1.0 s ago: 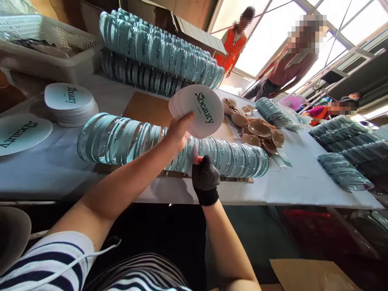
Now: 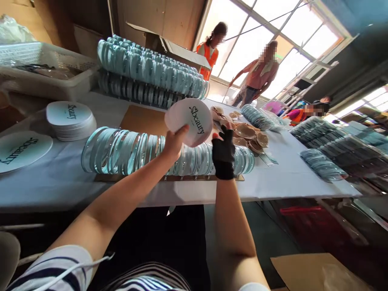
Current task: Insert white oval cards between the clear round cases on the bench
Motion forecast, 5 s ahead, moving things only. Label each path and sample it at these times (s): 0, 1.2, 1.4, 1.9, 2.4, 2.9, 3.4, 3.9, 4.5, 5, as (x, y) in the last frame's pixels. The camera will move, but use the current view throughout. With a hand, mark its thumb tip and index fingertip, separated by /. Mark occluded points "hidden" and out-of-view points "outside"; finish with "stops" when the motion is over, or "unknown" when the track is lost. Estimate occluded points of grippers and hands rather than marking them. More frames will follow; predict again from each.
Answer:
stack of white oval cards: (187, 121) (162, 119) (162, 119) (170, 120) (143, 109) (130, 111) (129, 111) (129, 109) (105, 106) (100, 110)
white oval card: (194, 122) (172, 159) (168, 157) hidden hidden hidden hidden hidden hidden hidden
white oval card: hidden hidden hidden (176, 120) (202, 139) (151, 156) (150, 155) hidden hidden hidden
white oval card: hidden hidden hidden hidden hidden hidden hidden (148, 112) (131, 176) (128, 158)
left hand: (188, 126)/(185, 123) (161, 120)/(159, 114) (160, 120)/(159, 114) (169, 124)/(163, 114) (150, 115)/(142, 103) (138, 111)/(135, 103) (136, 112)/(132, 103) (142, 116)/(136, 107) (113, 105)/(109, 96) (113, 109)/(107, 99)
right hand: (211, 140)/(216, 130) (175, 166)/(176, 167) (171, 163)/(170, 165) (198, 140)/(203, 127) (194, 156)/(201, 145) (151, 164)/(157, 160) (149, 169)/(147, 164) (163, 133)/(173, 113) (143, 189)/(144, 159) (132, 166)/(136, 165)

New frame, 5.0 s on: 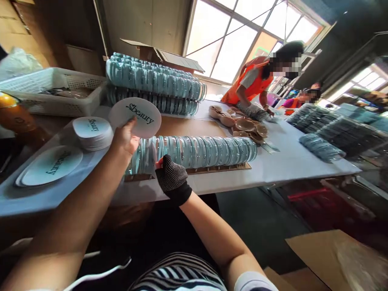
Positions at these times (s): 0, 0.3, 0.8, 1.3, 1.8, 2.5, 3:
stack of white oval cards: (135, 118) (138, 120) (133, 117) (132, 119) (130, 114) (51, 161) (51, 161)
white oval card: hidden hidden hidden hidden (145, 115) (151, 168) (139, 157)
left hand: (138, 117)/(133, 109) (140, 120)/(134, 110) (131, 115)/(127, 109) (128, 117)/(126, 111) (142, 121)/(136, 114) (107, 146)/(93, 130) (129, 142)/(130, 137)
right hand: (159, 162)/(160, 162) (165, 162)/(164, 163) (157, 164)/(155, 167) (152, 162)/(149, 164) (159, 133)/(161, 112) (157, 176)/(157, 155) (143, 160)/(146, 161)

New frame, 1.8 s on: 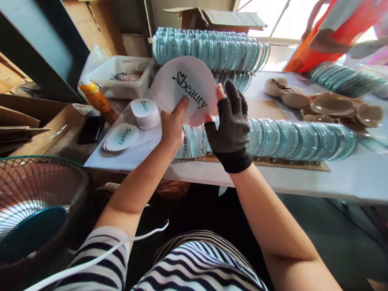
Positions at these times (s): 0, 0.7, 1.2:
stack of white oval cards: (181, 89) (119, 134) (119, 134)
white oval card: (193, 91) (195, 151) (182, 139)
left hand: (188, 99)/(183, 91) (155, 125)/(145, 110) (173, 122)/(174, 117)
right hand: (207, 113)/(212, 87) (202, 161)/(203, 138) (186, 142)/(188, 143)

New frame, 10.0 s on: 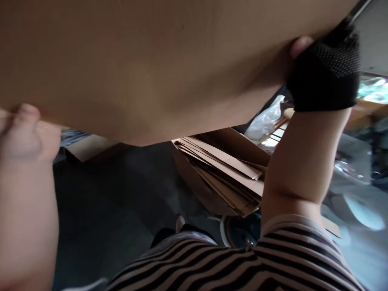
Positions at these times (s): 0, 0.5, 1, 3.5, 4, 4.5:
flat brown cardboard sheet: (164, 65) (231, 98) (237, 133) hidden hidden hidden
right hand: (307, 26)/(284, 20) (285, 108)/(285, 110) (242, 135)/(243, 136) unknown

